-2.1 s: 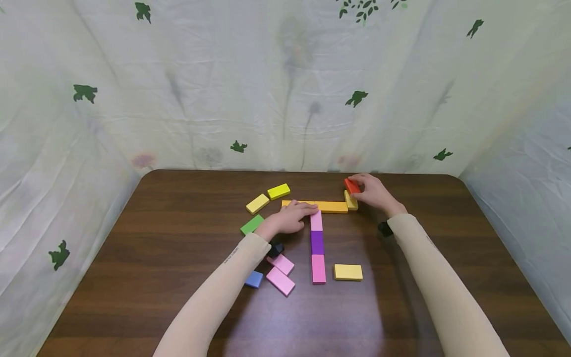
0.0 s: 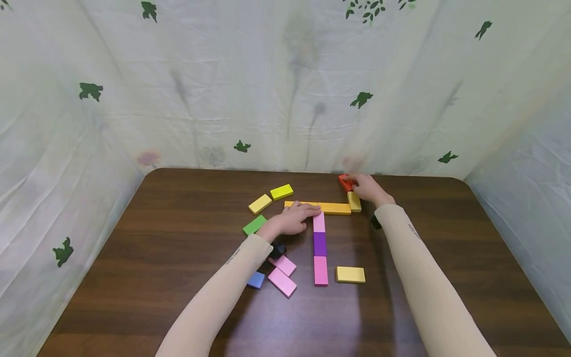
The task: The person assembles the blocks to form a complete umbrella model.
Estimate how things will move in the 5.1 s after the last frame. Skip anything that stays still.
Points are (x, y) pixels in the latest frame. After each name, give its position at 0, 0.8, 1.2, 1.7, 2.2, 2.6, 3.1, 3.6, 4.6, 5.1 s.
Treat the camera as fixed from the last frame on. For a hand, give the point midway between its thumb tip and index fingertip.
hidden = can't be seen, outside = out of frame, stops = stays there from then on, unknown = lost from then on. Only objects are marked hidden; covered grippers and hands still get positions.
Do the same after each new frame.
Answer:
right hand: (341, 181) (340, 183) (343, 184) (346, 198) (345, 199) (343, 193) (341, 193) (346, 198) (336, 244) (333, 258)

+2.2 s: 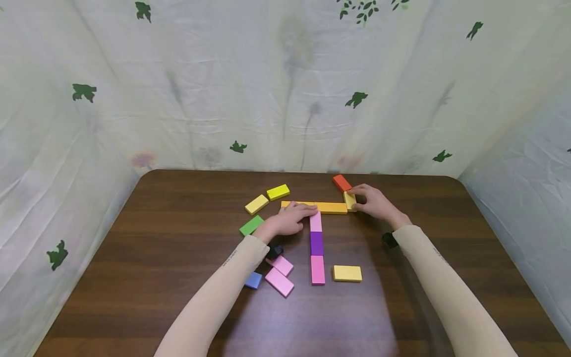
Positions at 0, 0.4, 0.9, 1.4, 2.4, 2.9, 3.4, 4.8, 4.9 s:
pale yellow block: (347, 273) (347, 273) (347, 273) (347, 273) (347, 273) (347, 273) (347, 273) (346, 247) (347, 241)
right hand: (342, 198) (339, 192) (337, 192) (342, 197) (333, 243) (330, 258) (332, 266) (335, 247) (335, 241)

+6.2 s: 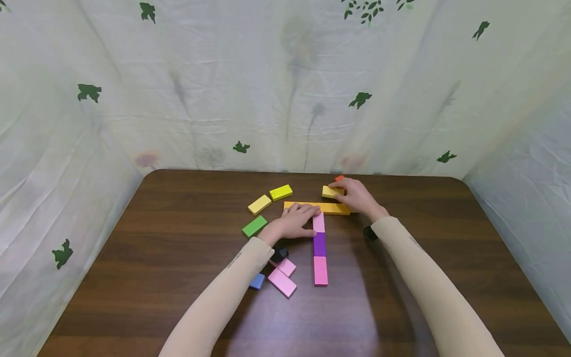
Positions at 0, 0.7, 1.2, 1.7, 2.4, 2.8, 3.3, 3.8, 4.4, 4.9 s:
pale yellow block: (333, 192) (328, 188) (327, 189) (326, 186) (324, 179) stops

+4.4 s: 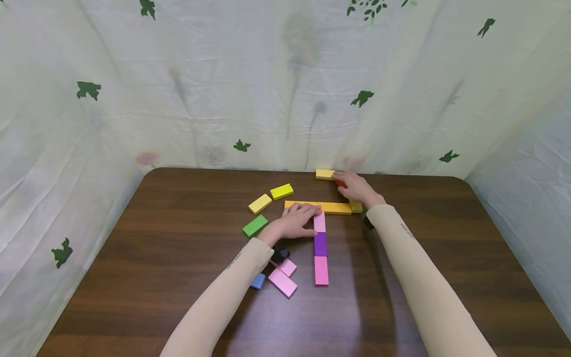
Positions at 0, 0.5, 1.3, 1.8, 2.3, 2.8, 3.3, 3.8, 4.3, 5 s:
right hand: (327, 181) (328, 181) (335, 180) (337, 182) (341, 183) (343, 185) (334, 181) (331, 181) (330, 182) (329, 197)

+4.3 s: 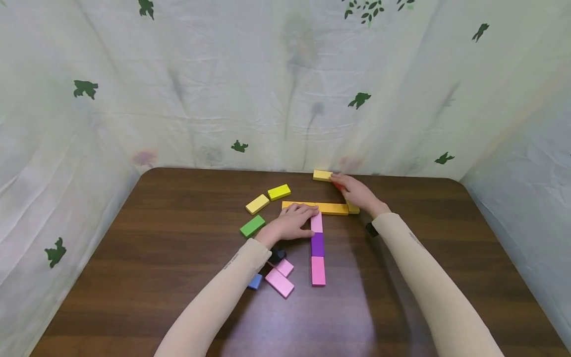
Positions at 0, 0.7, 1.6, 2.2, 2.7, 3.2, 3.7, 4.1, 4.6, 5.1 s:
bright yellow block: (279, 191) (279, 191) (279, 191) (284, 189) (283, 190) (288, 186) (294, 182) (301, 182) stops
left hand: (309, 222) (301, 215) (275, 200) (273, 197) (274, 192) (278, 188) (284, 183) (289, 181) (294, 188) (295, 188)
right hand: (327, 183) (326, 198) (316, 216) stops

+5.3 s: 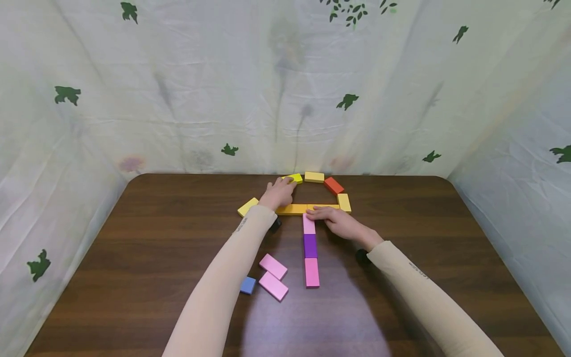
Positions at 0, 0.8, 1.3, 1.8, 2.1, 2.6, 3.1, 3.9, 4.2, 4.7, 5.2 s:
pale yellow block: (248, 206) (248, 206) (248, 206) (248, 206) (248, 206) (248, 206) (248, 206) (250, 209) (252, 207) (264, 198) (271, 190)
left hand: (285, 188) (287, 185) (287, 184) (283, 184) (277, 184) (256, 192) (245, 206) (244, 208) (246, 206) (258, 198) (266, 191)

